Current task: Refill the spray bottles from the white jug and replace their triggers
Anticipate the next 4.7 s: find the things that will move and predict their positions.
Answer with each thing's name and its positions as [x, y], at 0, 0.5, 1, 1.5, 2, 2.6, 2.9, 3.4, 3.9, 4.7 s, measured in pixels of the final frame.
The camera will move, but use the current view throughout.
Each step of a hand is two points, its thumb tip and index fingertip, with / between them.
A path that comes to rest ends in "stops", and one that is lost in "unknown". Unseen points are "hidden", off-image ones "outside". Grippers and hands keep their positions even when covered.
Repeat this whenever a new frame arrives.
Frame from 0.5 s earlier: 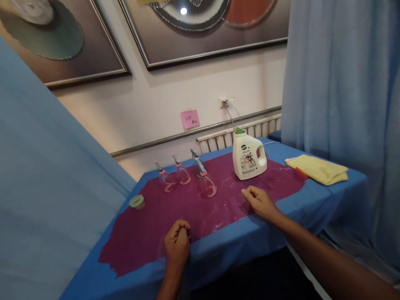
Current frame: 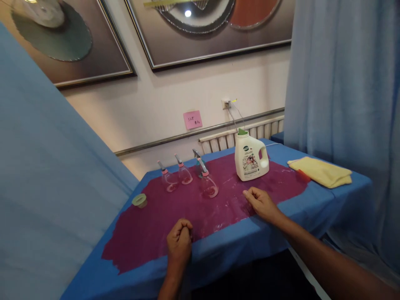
left hand: [189, 229]/[190, 231] [189, 229]/[190, 230] [189, 229]/[191, 231] [190, 229]/[190, 231] [189, 228]/[190, 232] [189, 229]/[191, 231] [190, 229]/[192, 232] [190, 228]/[192, 231] [196, 185]/[196, 181] [204, 185]/[202, 179]
right hand: [244, 190]/[251, 202] [244, 191]/[251, 202] [244, 191]/[251, 202] [244, 191]/[251, 203] [244, 191]/[251, 202] [244, 191]/[251, 203] [244, 191]/[251, 202] [243, 192]/[251, 203] [220, 175]/[226, 179] [210, 181]/[206, 174]

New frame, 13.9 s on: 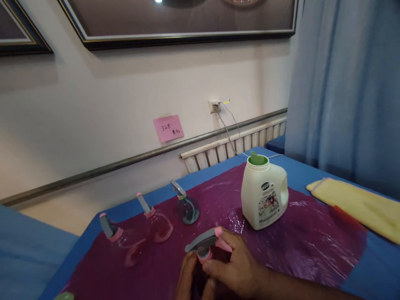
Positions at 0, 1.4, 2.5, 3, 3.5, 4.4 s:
clear pink spray bottle: [203, 277] [202, 279] [208, 281] [211, 272] [211, 264] [211, 268]
pink and grey spray trigger: [205, 242] [199, 238] [207, 242] [207, 234] [204, 224] [198, 228]
right hand: [205, 268]/[202, 255] [203, 266]/[202, 243] [206, 267]/[202, 253] [211, 258]/[205, 244] [219, 250]/[212, 233] [225, 230]/[240, 253]

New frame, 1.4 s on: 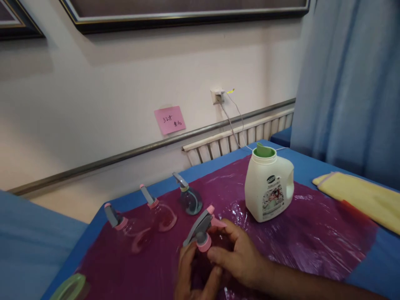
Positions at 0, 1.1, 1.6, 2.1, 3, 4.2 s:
clear pink spray bottle: [204, 265] [210, 267] [213, 258] [213, 251] [213, 255] [213, 255]
pink and grey spray trigger: [201, 227] [209, 231] [209, 223] [206, 214] [201, 217] [201, 217]
left hand: [214, 259]/[201, 238] [216, 266]/[208, 239] [217, 257]/[206, 232] [214, 252]/[201, 227] [172, 257]/[183, 289] [181, 258]/[200, 287]
right hand: [206, 254]/[204, 232] [208, 255]/[204, 241] [213, 246]/[208, 232] [221, 239]/[214, 223] [228, 220]/[242, 242] [228, 222]/[242, 250]

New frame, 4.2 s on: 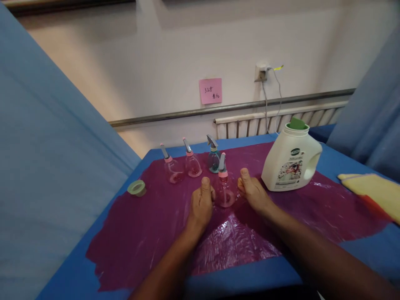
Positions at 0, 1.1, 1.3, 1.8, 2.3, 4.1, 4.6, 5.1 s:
pink and grey spray trigger: [223, 164] [223, 164] [223, 164] [221, 164] [126, 203] [130, 232] stops
left hand: [206, 177]/[213, 201] [191, 195]/[186, 185] [202, 191]/[197, 177] [229, 186]/[224, 177] unknown
right hand: [242, 168]/[246, 192] [244, 188]/[242, 184] [244, 186]/[242, 182] [219, 172]/[225, 170] [149, 206]/[141, 207] [238, 195]/[230, 186] [303, 156]/[308, 148] unknown

